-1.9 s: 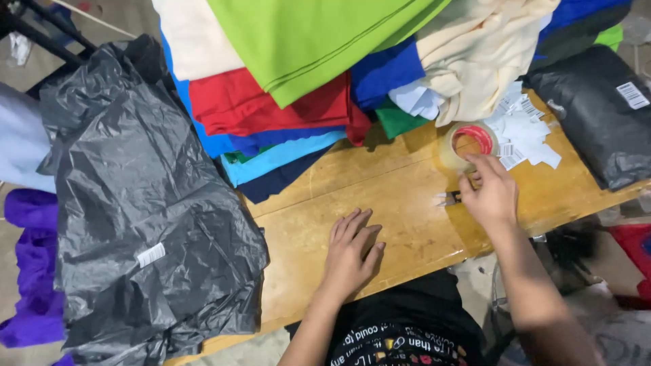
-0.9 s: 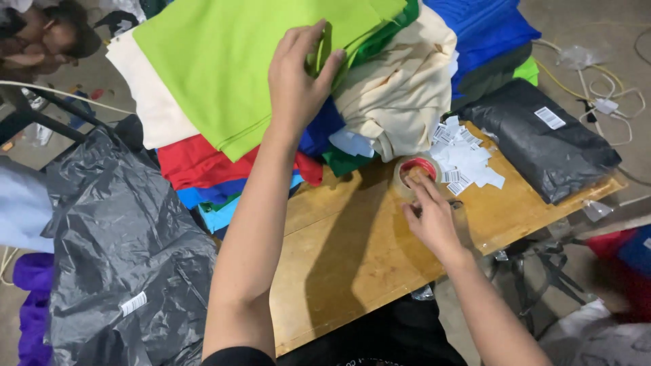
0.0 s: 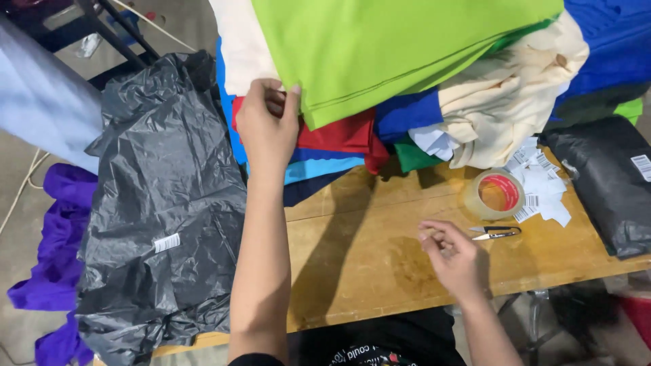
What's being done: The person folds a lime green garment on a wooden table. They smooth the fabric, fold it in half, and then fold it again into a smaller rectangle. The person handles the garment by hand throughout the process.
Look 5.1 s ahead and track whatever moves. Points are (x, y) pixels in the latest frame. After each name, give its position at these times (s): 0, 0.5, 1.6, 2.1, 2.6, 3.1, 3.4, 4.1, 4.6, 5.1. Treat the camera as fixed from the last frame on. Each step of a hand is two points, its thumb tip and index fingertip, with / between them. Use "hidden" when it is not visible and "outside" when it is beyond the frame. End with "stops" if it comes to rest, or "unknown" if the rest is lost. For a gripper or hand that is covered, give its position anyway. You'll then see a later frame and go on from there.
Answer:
lime green garment: (381, 46) (370, 50) (375, 48) (372, 41) (381, 42) (381, 42) (381, 42) (389, 48) (394, 53) (351, 197)
left hand: (294, 89)/(280, 92) (303, 107)/(303, 104) (300, 115)/(290, 90) (282, 103)/(285, 84) (282, 97)/(288, 93) (285, 57)/(267, 60) (269, 1)/(250, 0) unknown
right hand: (423, 236)/(423, 226) (394, 243)/(390, 232) (371, 123)/(363, 115) (351, 115)/(348, 81) (353, 115)/(345, 90) (352, 191)/(352, 162) (345, 223)/(344, 207) (351, 220)/(346, 215) (351, 222)/(349, 218) (462, 210)/(422, 189)

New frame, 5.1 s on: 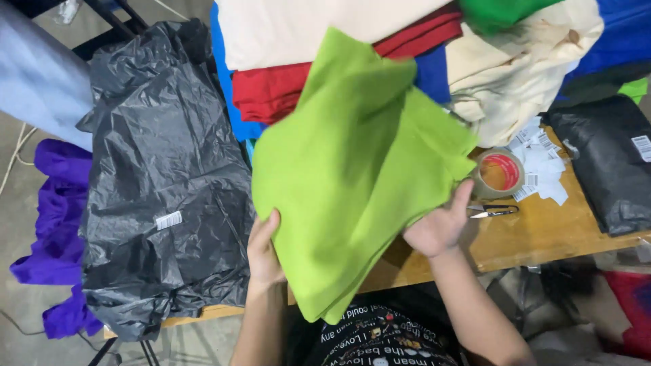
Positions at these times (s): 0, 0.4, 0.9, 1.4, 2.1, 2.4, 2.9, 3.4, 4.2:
lime green garment: (351, 173) (355, 222) (359, 215) (354, 208) stops
piece of clear tape: hidden hidden hidden (468, 289) (459, 293) (466, 293) (593, 270) (599, 258) (597, 273)
left hand: (278, 204)/(286, 186) (277, 224)/(279, 217) (299, 210)/(259, 185) (406, 269)/(418, 228) (407, 263)/(416, 234) stops
right hand: (460, 187)/(422, 166) (435, 222)/(427, 203) (428, 251)/(454, 228) (473, 278)/(471, 269) (451, 278)/(447, 278) (452, 282)/(450, 283) (582, 265)/(582, 273) (582, 248)/(588, 261) (577, 251)/(589, 268)

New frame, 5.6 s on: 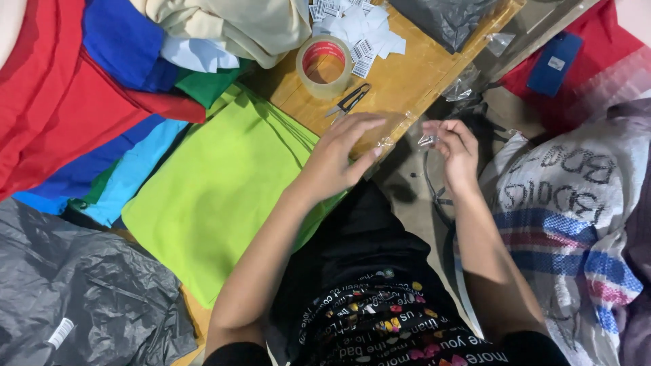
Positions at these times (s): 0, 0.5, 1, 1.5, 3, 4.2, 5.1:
piece of clear tape: (427, 138) (439, 128) (437, 97) (429, 91) hidden hidden hidden
left hand: (380, 155)/(386, 124) (385, 118)/(397, 104) (386, 123)/(397, 111) (385, 124)/(394, 112) (381, 119)/(392, 110) (382, 118)/(391, 110) (378, 107)/(388, 110)
right hand: (440, 129)/(436, 131) (457, 118)/(459, 121) (435, 102)/(461, 112) (426, 101)/(444, 112) (394, 155)/(400, 147) (390, 150)/(401, 143) (391, 149)/(398, 141)

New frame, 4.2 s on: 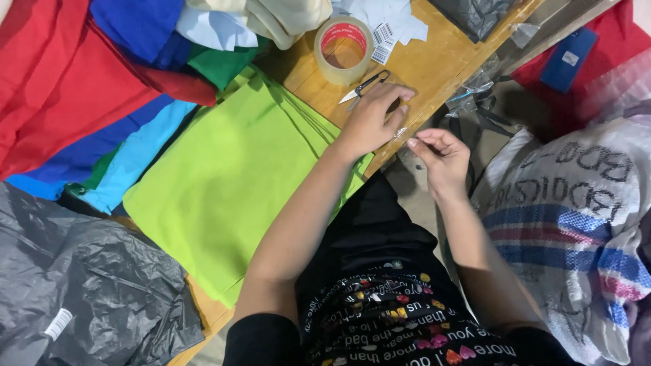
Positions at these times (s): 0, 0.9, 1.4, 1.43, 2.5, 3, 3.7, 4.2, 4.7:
piece of clear tape: (401, 133) (401, 133) (405, 143) (405, 143) (444, 107) (437, 112) (454, 114) (446, 118) (446, 118)
left hand: (403, 107)/(413, 98) (403, 94)/(412, 98) (405, 97)/(409, 99) (404, 97)/(409, 99) (434, 105)/(435, 103) (431, 107)/(431, 96) (405, 123)/(414, 108) (392, 112)/(398, 104) (391, 114)/(396, 107)
right hand: (407, 140)/(418, 133) (408, 140)/(416, 131) (414, 146)/(423, 141) (413, 147)/(424, 142) (455, 105)/(467, 104) (445, 110)/(459, 109) (460, 121)/(479, 114) (399, 168)/(400, 157) (395, 163)/(398, 162)

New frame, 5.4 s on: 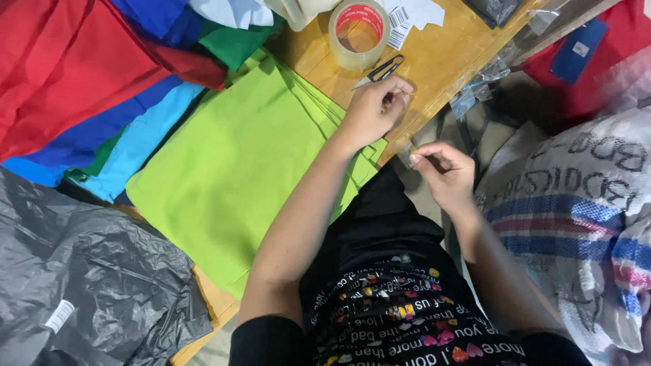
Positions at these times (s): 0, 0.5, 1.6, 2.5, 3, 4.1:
piece of clear tape: (406, 155) (453, 109) (446, 110) hidden hidden hidden
left hand: (406, 99)/(411, 93) (414, 105)/(424, 99) (432, 119)/(434, 109) (165, 187)/(142, 178) (291, 249)/(292, 240) (311, 124)/(303, 110)
right hand: (411, 155)/(416, 151) (457, 113)/(464, 116) (451, 112)/(459, 113) (403, 159)/(399, 154) (386, 221)/(358, 153) (345, 129)/(342, 126)

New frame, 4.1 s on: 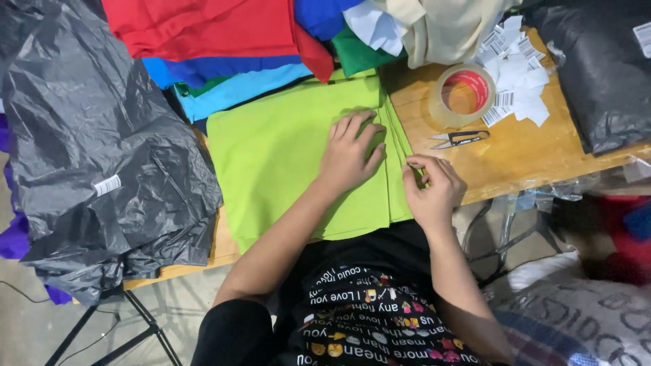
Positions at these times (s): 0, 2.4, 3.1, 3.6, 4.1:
left hand: (382, 146)/(382, 132) (332, 237)/(327, 212) (367, 173)/(360, 158) (363, 172)/(355, 157) (359, 151)/(350, 147)
right hand: (408, 166)/(408, 163) (478, 275)/(505, 240) (423, 164)/(418, 161) (417, 163)/(411, 163) (420, 162)/(417, 159)

